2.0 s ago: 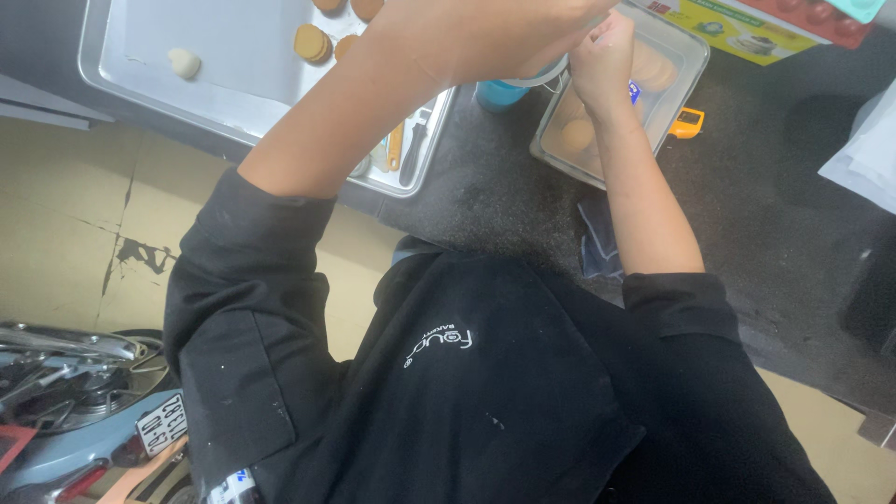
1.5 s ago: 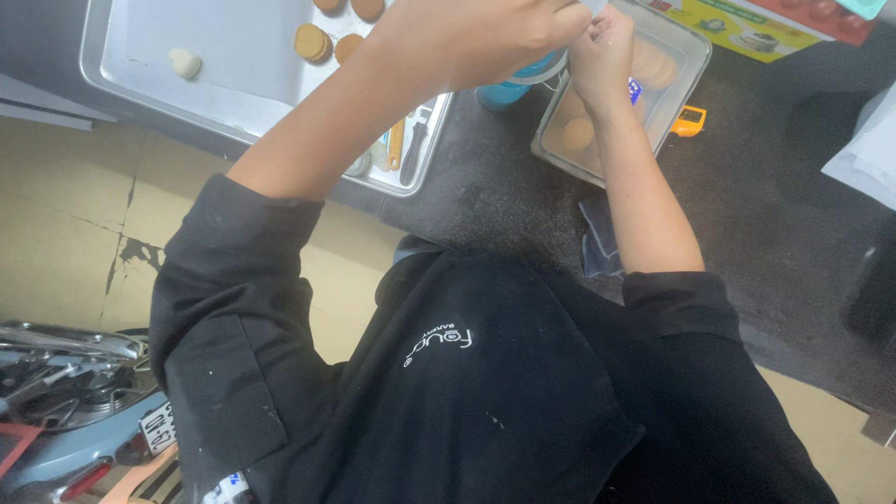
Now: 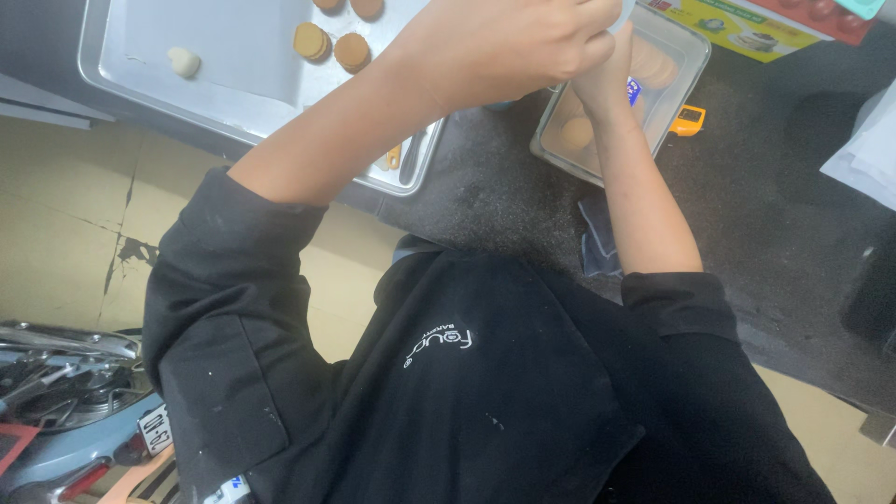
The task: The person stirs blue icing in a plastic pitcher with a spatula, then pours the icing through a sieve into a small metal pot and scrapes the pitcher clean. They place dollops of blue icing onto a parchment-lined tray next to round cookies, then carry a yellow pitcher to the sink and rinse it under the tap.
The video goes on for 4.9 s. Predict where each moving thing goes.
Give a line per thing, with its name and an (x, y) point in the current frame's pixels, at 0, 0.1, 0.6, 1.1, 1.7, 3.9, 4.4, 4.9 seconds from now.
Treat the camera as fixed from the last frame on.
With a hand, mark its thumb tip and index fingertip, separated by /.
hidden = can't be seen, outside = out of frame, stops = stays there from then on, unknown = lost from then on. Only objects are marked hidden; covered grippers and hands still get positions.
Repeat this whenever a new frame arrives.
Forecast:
round metal sieve: hidden hidden hidden hidden hidden (520, 46) (518, 53) (501, 29)
left hand: (555, 33)/(547, 42) (555, 33)/(547, 42) (559, 34)/(550, 40) (562, 28)/(555, 35) (561, 23)/(563, 26) unknown
right hand: (562, 20)/(568, 21) (562, 20)/(568, 21) (564, 17)/(569, 20) (564, 15)/(569, 19) (563, 13)/(569, 21) (564, 38)/(554, 11) (558, 44)/(551, 17) (468, 133)/(471, 131)

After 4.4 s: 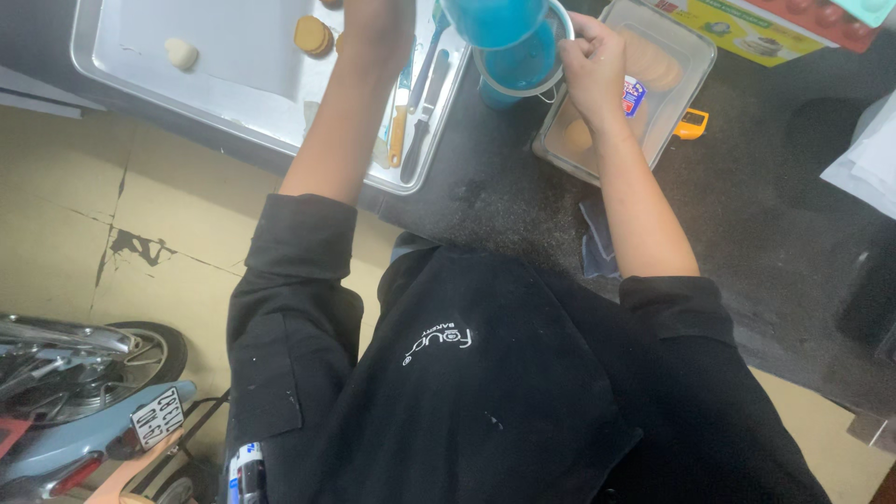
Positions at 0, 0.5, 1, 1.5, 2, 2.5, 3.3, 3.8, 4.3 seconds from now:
large clear plastic pitcher: hidden hidden (151, 64) (252, 70) (400, 53) (503, 92) (518, 124) (510, 134) (465, 77)
round metal sieve: (524, 53) (510, 31) stops
silicone spatula with lavender handle: (427, 59) (427, 59) (448, 31) outside (422, 108) (485, 116) (520, 151) (528, 190) (575, 126)
right hand: (563, 44)/(557, 17) (471, 132)/(474, 131) (417, 107)/(423, 108) (422, 33)/(419, 23) (536, 172)/(548, 161) (546, 145)/(542, 140) (583, 185)/(562, 187) (606, 214)/(578, 214) (622, 184)/(630, 170)

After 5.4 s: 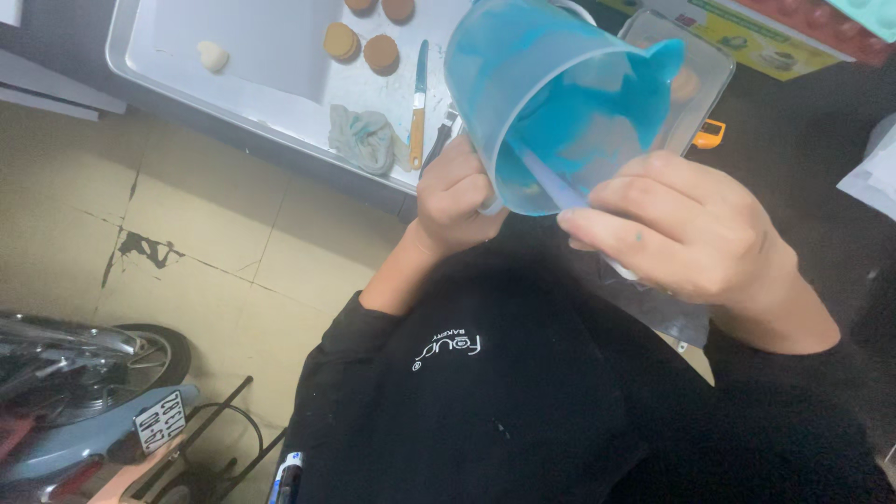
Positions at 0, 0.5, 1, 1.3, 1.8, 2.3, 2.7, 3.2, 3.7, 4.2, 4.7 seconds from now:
large clear plastic pitcher: (554, 106) (539, 98) (536, 82) (526, 58) (527, 43) (534, 42) (525, 43) (538, 41) (551, 42) (564, 44) (550, 41)
silicone spatula with lavender handle: (557, 190) (612, 154) (608, 138) (637, 63) (605, 42) (619, 40) (603, 53) (622, 43) (607, 60) (622, 46) (604, 73)
left hand: (524, 182)/(516, 177) (504, 171)/(497, 175) (498, 157)/(473, 168) (481, 115)/(466, 121) (470, 86)/(468, 86) (503, 83)/(499, 89) (498, 77)/(488, 85) (502, 65)/(501, 72) (518, 70)/(510, 72) (522, 70)/(521, 73) (509, 64)/(512, 67)
right hand: (588, 231)/(588, 210) (617, 191)/(623, 182) (631, 155)/(643, 150) (653, 92)/(665, 78) (630, 70)/(634, 63) (609, 43)/(607, 29) (624, 63)/(621, 54) (648, 58)/(644, 48) (624, 72)/(621, 62) (627, 59)/(627, 44) (624, 98)/(626, 84)

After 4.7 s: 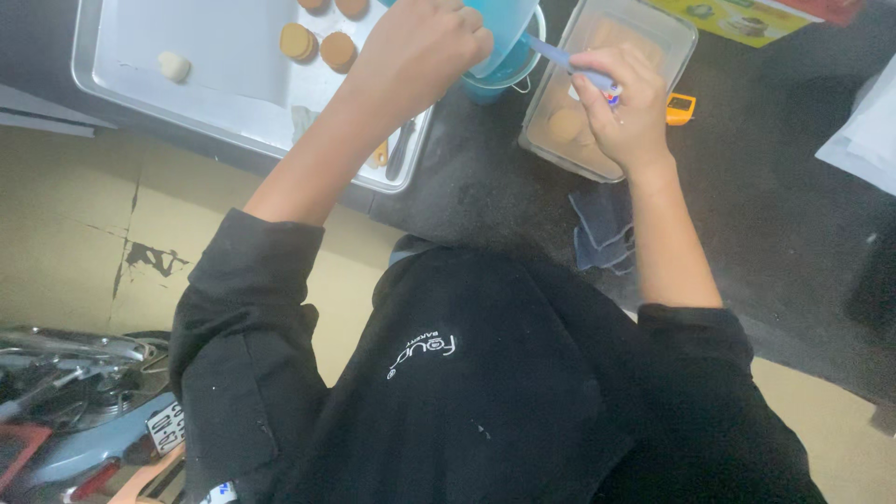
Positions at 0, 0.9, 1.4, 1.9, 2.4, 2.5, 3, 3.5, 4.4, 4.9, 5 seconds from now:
large clear plastic pitcher: (493, 25) (492, 24) (504, 26) (485, 26) (481, 26) (485, 29) (478, 27) (482, 27) (430, 16) (434, 7) (429, 8)
silicone spatula with lavender handle: (554, 55) (559, 54) (563, 36) (570, 67) (570, 62) (582, 54) (585, 45) (564, 67) (593, 54) (583, 45) (585, 43)
left hand: (455, 53)/(457, 56) (448, 52)/(441, 59) (457, 58)/(449, 64) (436, 45)/(435, 54) (434, 45)/(433, 52) (438, 48)/(436, 56) (428, 34)/(426, 45) (436, 39)/(435, 46) (387, 38)/(367, 30) (416, 21)/(385, 27) (415, 25)/(384, 30)
right hand: (577, 78)/(577, 64) (591, 67)/(585, 57) (574, 53)/(573, 39) (610, 84)/(610, 72) (607, 77)/(608, 66) (616, 71)/(614, 59) (618, 63)/(617, 50) (595, 86)/(594, 74) (642, 61)/(635, 56) (639, 55)/(629, 47) (643, 56)/(631, 48)

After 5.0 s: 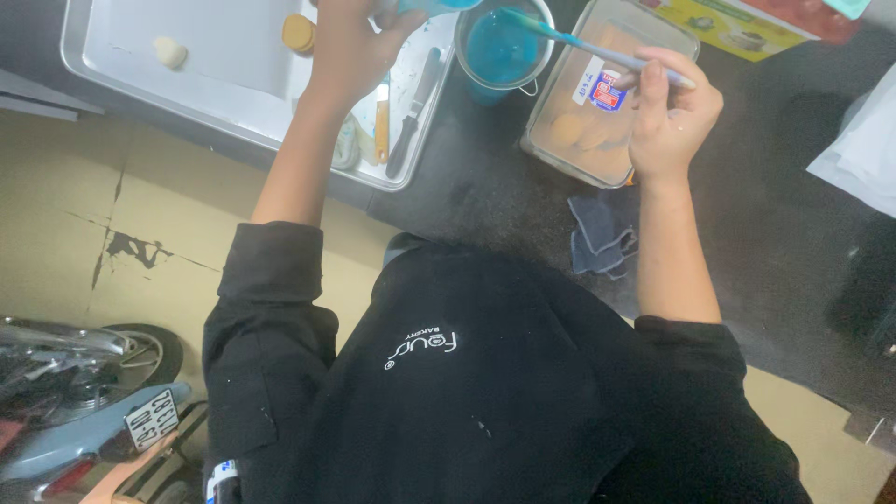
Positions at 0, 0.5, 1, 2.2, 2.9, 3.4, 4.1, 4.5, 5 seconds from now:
large clear plastic pitcher: (437, 6) (413, 15) (410, 4) (375, 12) (409, 13) (398, 21) (433, 1) outside outside
round metal sieve: (504, 43) (504, 43) (504, 43) (536, 18) (521, 30) outside outside outside outside
silicone spatula with lavender handle: (592, 49) (613, 18) outside (393, 4) (412, 9) hidden hidden hidden hidden
left hand: (423, 22)/(390, 26) (432, 64)/(404, 59) (420, 53)/(388, 53) (386, 59)/(403, 77) (432, 79)/(440, 83) (444, 74)/(450, 75) outside/(428, 19) (461, 102)/(436, 42) (523, 126)/(490, 73)
right hand: (649, 64)/(637, 56) (696, 23)/(671, 18) (550, 2)/outside (587, 65)/(575, 83) (572, 77)/(562, 93) (521, 30)/(514, 53) (593, 80)/(589, 81) (556, 189)/(551, 188) (540, 239)/(538, 234)

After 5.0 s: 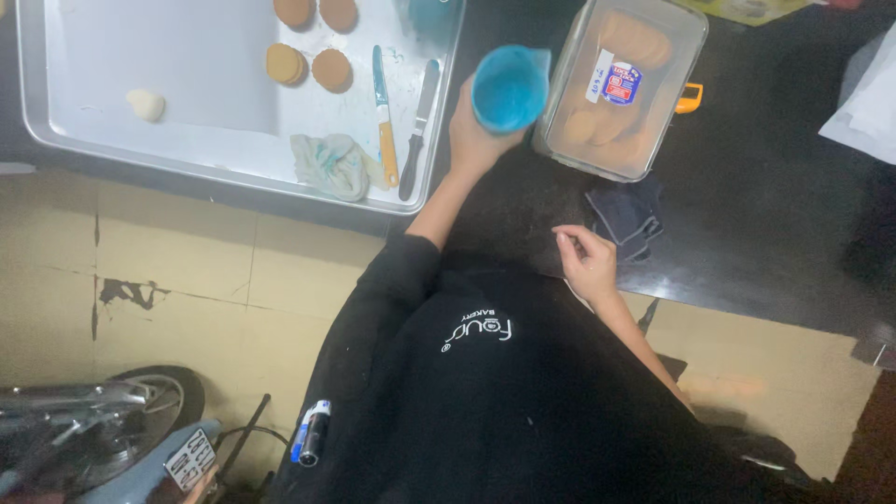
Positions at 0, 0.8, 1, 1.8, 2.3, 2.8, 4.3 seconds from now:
small plastic measuring cup: (508, 90) (359, 316) (241, 407) outside outside outside outside
left hand: (529, 125)/(487, 75) (393, 245)/(341, 223) (318, 293)/(252, 294) outside outside outside outside
right hand: (560, 235)/(556, 229) (465, 255)/(459, 248) (408, 276)/(390, 261) (126, 333)/(125, 330) outside outside outside

